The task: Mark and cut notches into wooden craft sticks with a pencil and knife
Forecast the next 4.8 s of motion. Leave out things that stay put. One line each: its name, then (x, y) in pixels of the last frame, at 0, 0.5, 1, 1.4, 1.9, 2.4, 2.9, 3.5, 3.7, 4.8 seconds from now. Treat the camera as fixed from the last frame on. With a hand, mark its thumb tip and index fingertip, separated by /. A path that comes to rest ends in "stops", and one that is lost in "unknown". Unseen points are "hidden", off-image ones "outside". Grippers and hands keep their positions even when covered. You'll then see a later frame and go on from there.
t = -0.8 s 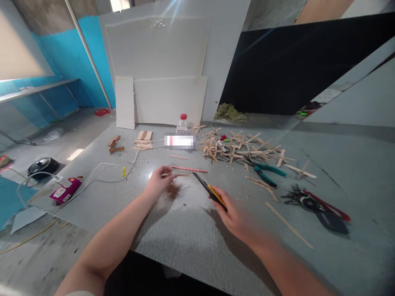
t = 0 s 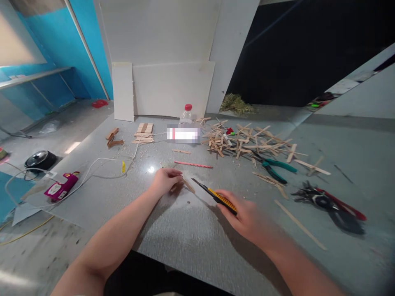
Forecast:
yellow and black utility knife: (221, 198) (217, 202) (216, 203) (210, 201) (208, 202) (215, 200) (215, 191) (221, 198) (223, 203) (231, 215)
wooden craft stick: (185, 180) (188, 187) (188, 187) (188, 187) (189, 187) (189, 180) (194, 173) (200, 184) (203, 189) (215, 214)
right hand: (219, 206)/(212, 194) (217, 209)/(207, 197) (216, 208)/(206, 197) (215, 211)/(203, 198) (214, 210)/(201, 199) (215, 206)/(209, 193) (218, 197)/(213, 188) (217, 199)/(214, 189) (213, 202)/(215, 196) (217, 213)/(216, 219)

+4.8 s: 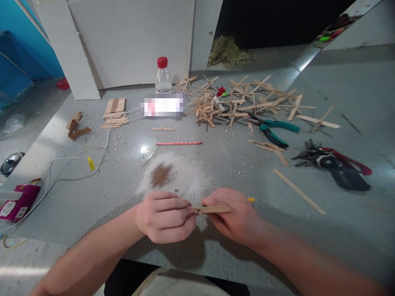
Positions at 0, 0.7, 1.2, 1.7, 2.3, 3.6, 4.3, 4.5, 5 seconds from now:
yellow and black utility knife: (222, 206) (223, 209) (223, 210) (223, 211) (223, 211) (238, 200) (240, 202) (240, 202) (228, 204)
wooden craft stick: (202, 210) (204, 211) (204, 212) (204, 213) (204, 215) (195, 214) (195, 207) (195, 206) (188, 178)
left hand: (193, 219)/(188, 229) (194, 222)/(190, 229) (196, 223)/(192, 228) (197, 225)/(193, 228) (197, 227)/(193, 231) (188, 220)/(182, 230) (186, 218)/(183, 224) (187, 217)/(184, 223) (186, 182)/(184, 179)
right hand: (206, 208)/(205, 212) (209, 206)/(208, 215) (211, 207)/(208, 215) (212, 208)/(207, 216) (211, 211)/(210, 219) (211, 204)/(211, 207) (213, 203)/(209, 201) (212, 203)/(210, 203) (218, 199)/(211, 198)

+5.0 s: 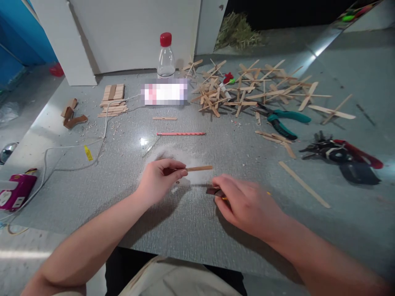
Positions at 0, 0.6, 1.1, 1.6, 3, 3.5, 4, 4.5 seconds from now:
yellow and black utility knife: (231, 197) (227, 185) (226, 185) (226, 186) (232, 190) (232, 188) (232, 188) (230, 196)
wooden craft stick: (190, 169) (189, 168) (192, 174) (191, 175) (191, 176) (192, 174) (202, 178) (207, 197)
left hand: (187, 174)/(185, 171) (187, 172)/(185, 171) (189, 177)/(190, 175) (188, 178)/(190, 177) (188, 180)/(193, 180) (190, 178)/(193, 177) (195, 188)/(198, 190) (196, 199)/(190, 205)
right hand: (221, 191)/(213, 190) (214, 185)/(213, 179) (216, 185)/(208, 181) (217, 185)/(209, 182) (223, 185)/(208, 180) (218, 182)/(207, 177) (211, 187)/(216, 191) (212, 198)/(210, 199)

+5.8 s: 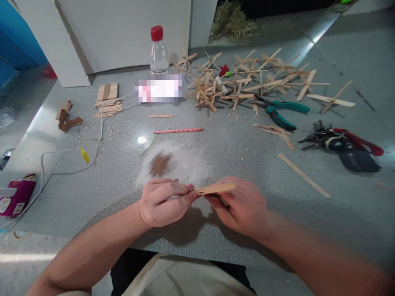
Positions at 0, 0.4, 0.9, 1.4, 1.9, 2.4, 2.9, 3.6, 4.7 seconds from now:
yellow and black utility knife: (222, 194) (229, 191) (227, 191) (231, 186) (233, 180) (231, 178) (224, 180) (227, 184) (237, 169)
wooden craft stick: (202, 191) (203, 181) (193, 184) (148, 151) (170, 153) (172, 155) (178, 159) (180, 163) (189, 183)
left hand: (193, 193)/(190, 201) (202, 190)/(192, 178) (198, 188)/(191, 191) (157, 157)/(159, 161) (175, 159)/(179, 149) (176, 161)/(172, 159) (179, 165)/(176, 163) (178, 165)/(178, 166) (184, 179)/(191, 183)
right hand: (208, 195)/(205, 196) (208, 187)/(210, 190) (201, 192)/(205, 196) (209, 185)/(214, 192) (213, 178)/(220, 184) (212, 178)/(219, 184) (209, 180)/(216, 183) (213, 182)/(213, 181) (234, 170)/(229, 172)

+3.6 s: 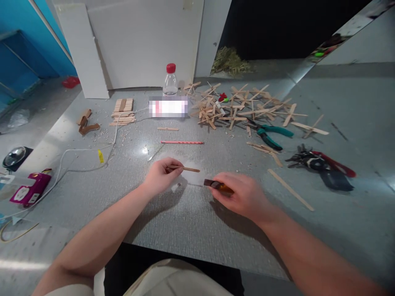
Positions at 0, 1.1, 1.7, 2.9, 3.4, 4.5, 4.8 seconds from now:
yellow and black utility knife: (225, 188) (233, 177) (231, 181) (237, 184) (243, 192) (240, 201) (239, 201)
wooden craft stick: (185, 169) (191, 187) (191, 190) (191, 188) (192, 189) (191, 189) (188, 186)
left hand: (182, 170)/(183, 171) (187, 183)/(193, 188) (188, 185)/(194, 189) (188, 181)/(190, 181) (189, 183)/(189, 186) (189, 178)/(191, 176) (186, 173)/(190, 167)
right hand: (212, 186)/(213, 186) (231, 178)/(227, 179) (228, 182)/(227, 184) (225, 181)/(225, 182) (223, 187)/(227, 192) (222, 196)/(224, 199) (221, 197)/(223, 199)

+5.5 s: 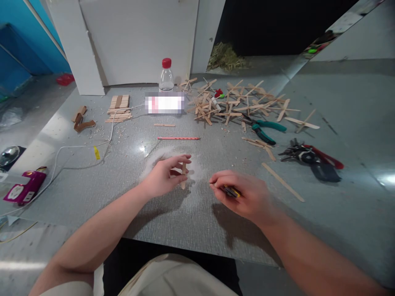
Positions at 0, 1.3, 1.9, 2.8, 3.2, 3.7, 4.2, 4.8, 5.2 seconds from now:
yellow and black utility knife: (231, 191) (230, 193) (228, 191) (227, 187) (219, 186) (213, 185) (210, 183) (206, 181) (208, 180)
wooden craft stick: (184, 175) (190, 167) (177, 164) (182, 163) (188, 167) stops
left hand: (187, 178)/(190, 165) (183, 172)/(191, 170) (181, 165)/(173, 161) (184, 165)/(180, 167) (191, 170)/(188, 175) (193, 172)/(190, 179) (190, 170)/(188, 177) stops
right hand: (215, 189)/(215, 190) (214, 188)/(214, 190) (213, 187)/(213, 188) (214, 184)/(214, 186) (211, 184)/(209, 186) (213, 189)/(204, 180) (203, 186)/(200, 181) (201, 185)/(201, 182) (203, 185)/(204, 179)

